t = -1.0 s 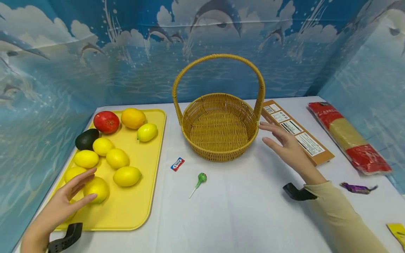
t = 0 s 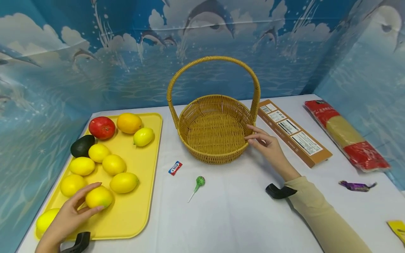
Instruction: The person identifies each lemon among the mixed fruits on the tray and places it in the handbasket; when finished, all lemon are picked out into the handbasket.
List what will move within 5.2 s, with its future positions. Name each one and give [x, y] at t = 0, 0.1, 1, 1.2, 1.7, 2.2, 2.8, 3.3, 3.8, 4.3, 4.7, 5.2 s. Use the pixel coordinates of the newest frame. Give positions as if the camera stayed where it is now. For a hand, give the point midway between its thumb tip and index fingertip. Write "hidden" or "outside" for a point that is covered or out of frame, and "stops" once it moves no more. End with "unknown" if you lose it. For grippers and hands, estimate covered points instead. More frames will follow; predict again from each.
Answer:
yellow lemon: [99, 198] [96, 197] [208, 133] [218, 136] [221, 146] stops
yellow lemon: [124, 183] [124, 183] [124, 183] [124, 183] [124, 183] [124, 183] [124, 183] [130, 182] [177, 138] [228, 123] [234, 132] [233, 137]
left hand: [108, 192] [105, 191] [217, 130] [229, 134] [231, 142] [158, 144] [114, 180] [142, 176] [190, 134] [241, 122] [246, 131] [247, 125]

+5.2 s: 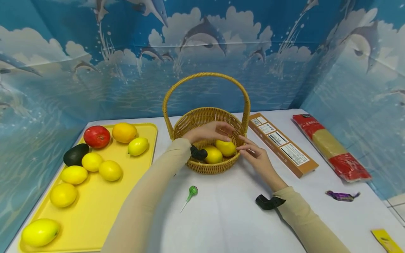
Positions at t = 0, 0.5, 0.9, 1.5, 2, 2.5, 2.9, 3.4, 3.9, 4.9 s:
yellow lemon: [111, 171] [111, 171] [111, 171] [112, 169] [123, 168] [178, 128] [220, 115] [224, 128] [225, 133] [225, 133]
left hand: [238, 135] [185, 130] [113, 151] [118, 162] [136, 160] [190, 123] [232, 110] [234, 124] [235, 127] [136, 134]

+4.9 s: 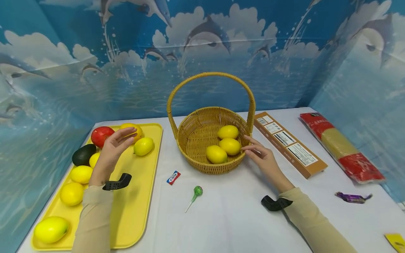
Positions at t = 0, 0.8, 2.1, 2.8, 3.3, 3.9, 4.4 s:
greenish-yellow lemon: [144, 146] [149, 148] [216, 118] [218, 129] [214, 128] stops
left hand: [141, 134] [156, 144] [225, 115] [227, 123] [217, 120] [82, 175] [50, 216]

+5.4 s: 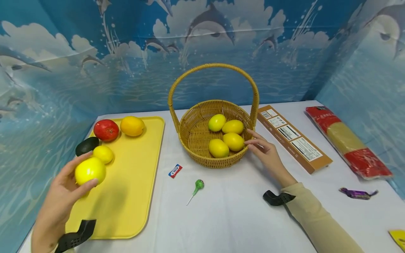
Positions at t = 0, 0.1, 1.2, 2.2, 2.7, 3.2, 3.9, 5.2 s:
greenish-yellow lemon: [90, 172] [106, 164] [202, 141] [199, 148] stops
yellow lemon: [75, 187] [75, 187] [75, 187] [75, 187] [75, 187] [77, 185] [93, 170] [214, 136]
left hand: [103, 166] [118, 160] [215, 139] [155, 141] [72, 156] [80, 175] [99, 162] [218, 130]

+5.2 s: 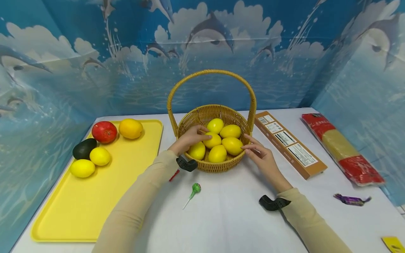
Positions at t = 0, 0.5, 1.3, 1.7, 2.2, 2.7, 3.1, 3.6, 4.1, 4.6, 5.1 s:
yellow lemon: [82, 168] [82, 168] [82, 168] [82, 168] [84, 168] [84, 169] [87, 149] [161, 134] [194, 133] [194, 135] [190, 138]
left hand: [216, 134] [214, 132] [76, 140] [76, 155] [83, 164] [86, 164] [88, 145] [164, 126] [201, 125] [200, 127] [193, 123]

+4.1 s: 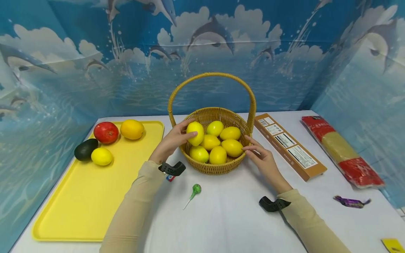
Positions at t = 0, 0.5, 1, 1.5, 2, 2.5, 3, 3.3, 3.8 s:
yellow lemon: [102, 156] [102, 156] [102, 156] [102, 156] [102, 156] [119, 151] [137, 143] [181, 132] [206, 117]
left hand: [202, 126] [201, 127] [194, 124] [95, 127] [90, 150] [125, 148] [145, 139] [188, 127] [214, 113]

